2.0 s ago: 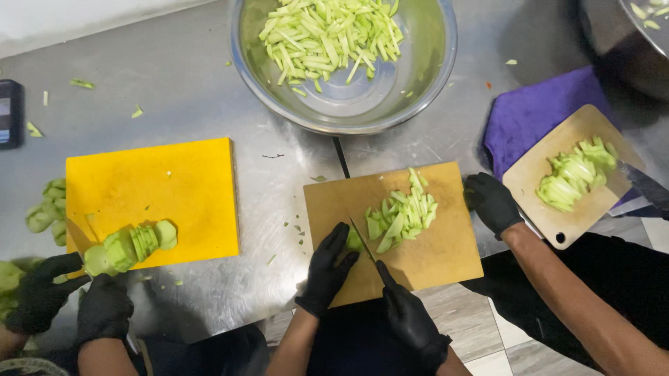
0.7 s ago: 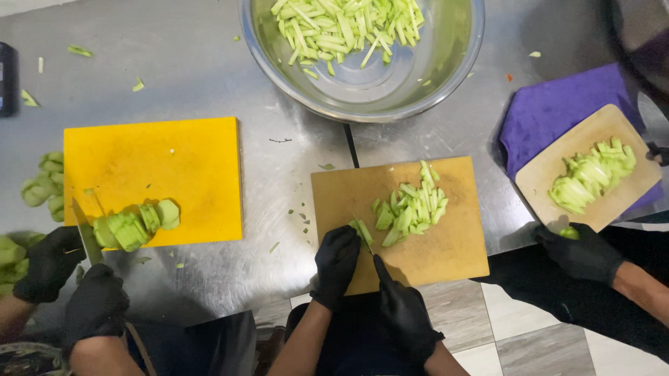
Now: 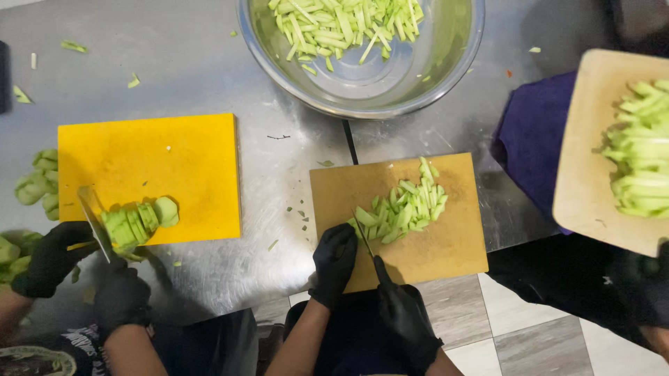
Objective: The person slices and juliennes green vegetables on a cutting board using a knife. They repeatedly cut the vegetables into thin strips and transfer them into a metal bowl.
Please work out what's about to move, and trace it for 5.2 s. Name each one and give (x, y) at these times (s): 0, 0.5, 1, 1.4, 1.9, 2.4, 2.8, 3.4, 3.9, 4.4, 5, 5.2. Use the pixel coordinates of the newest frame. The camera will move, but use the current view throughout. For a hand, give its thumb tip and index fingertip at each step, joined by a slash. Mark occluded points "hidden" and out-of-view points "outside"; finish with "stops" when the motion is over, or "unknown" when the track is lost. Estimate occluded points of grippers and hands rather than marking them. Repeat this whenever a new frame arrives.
red-handled kitchen knife: (373, 258) (369, 255) (382, 251) (368, 259) (370, 256) (369, 257) (369, 260) (363, 253) (397, 238) (428, 227) (463, 233) (451, 226)
pile of julienned green vegetable: (408, 206) (408, 206) (408, 206) (408, 206) (408, 206) (408, 206) (408, 206) (408, 206) (412, 202) (409, 200) (415, 193) (410, 200)
left hand: (353, 237)/(349, 229) (353, 241)/(350, 234) (351, 238)/(347, 229) (354, 246)/(344, 215) (363, 244)/(352, 216) (353, 238)/(347, 221) (353, 239)/(346, 225) (351, 241)/(346, 235) (380, 232)/(373, 213) (390, 213)/(371, 193) (408, 222)/(411, 202) (328, 230)/(315, 210)
right hand: (382, 298)/(381, 254) (379, 292)/(374, 255) (393, 291)/(393, 255) (379, 299)/(377, 256) (381, 296)/(380, 256) (383, 298)/(379, 256) (381, 297)/(375, 257) (375, 291)/(371, 253) (413, 273)/(408, 243) (442, 261)/(438, 234) (472, 258)/(469, 232) (464, 254)/(464, 225)

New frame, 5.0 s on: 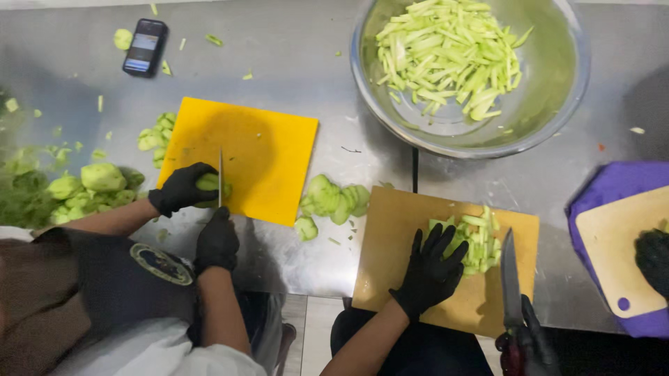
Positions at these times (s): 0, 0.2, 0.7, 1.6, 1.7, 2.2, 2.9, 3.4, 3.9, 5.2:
red-handled kitchen knife: (511, 298) (500, 287) (518, 284) stops
large stack of green vegetable slices: (333, 200) (333, 200) (333, 200) (326, 200) (325, 199) (322, 196) (336, 202) (328, 195) (591, 267) (565, 272)
small stack of green vegetable slices: (306, 228) (306, 228) (314, 224) (317, 233) (319, 231) hidden hidden (316, 239) (312, 246) (421, 261)
left hand: (455, 268)/(463, 249) (374, 250)/(368, 227) (317, 232)/(305, 219) (333, 245)/(314, 224) (333, 244)/(314, 221) (328, 235)/(314, 217) (331, 231)/(313, 218) (328, 246)/(311, 224) (321, 255)/(310, 238) (428, 274)/(412, 240)
right hand: (514, 328)/(517, 300) (506, 321)/(513, 291) (437, 266)/(449, 238) (351, 213)/(348, 179) (340, 222)/(351, 180) (321, 222)/(345, 174) (300, 201)/(307, 174) (316, 202)/(325, 173) (575, 258)/(621, 248) (497, 225)/(500, 216)

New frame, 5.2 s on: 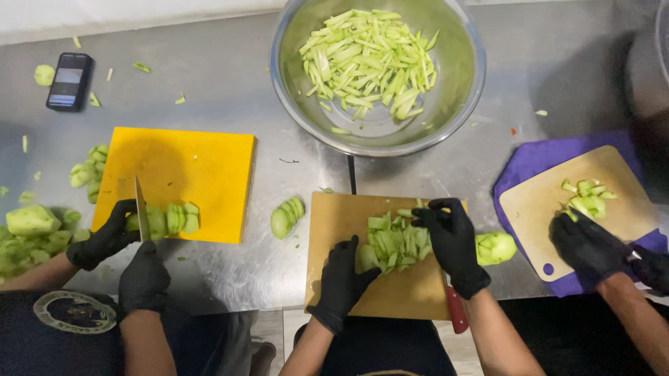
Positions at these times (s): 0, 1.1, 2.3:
red-handled kitchen knife: (452, 289) (450, 290) (387, 302)
left hand: (375, 270)/(356, 239) (357, 261)/(349, 246) (362, 258)/(349, 258)
right hand: (426, 214)/(428, 205) (437, 307)/(450, 276) (401, 350)/(397, 314)

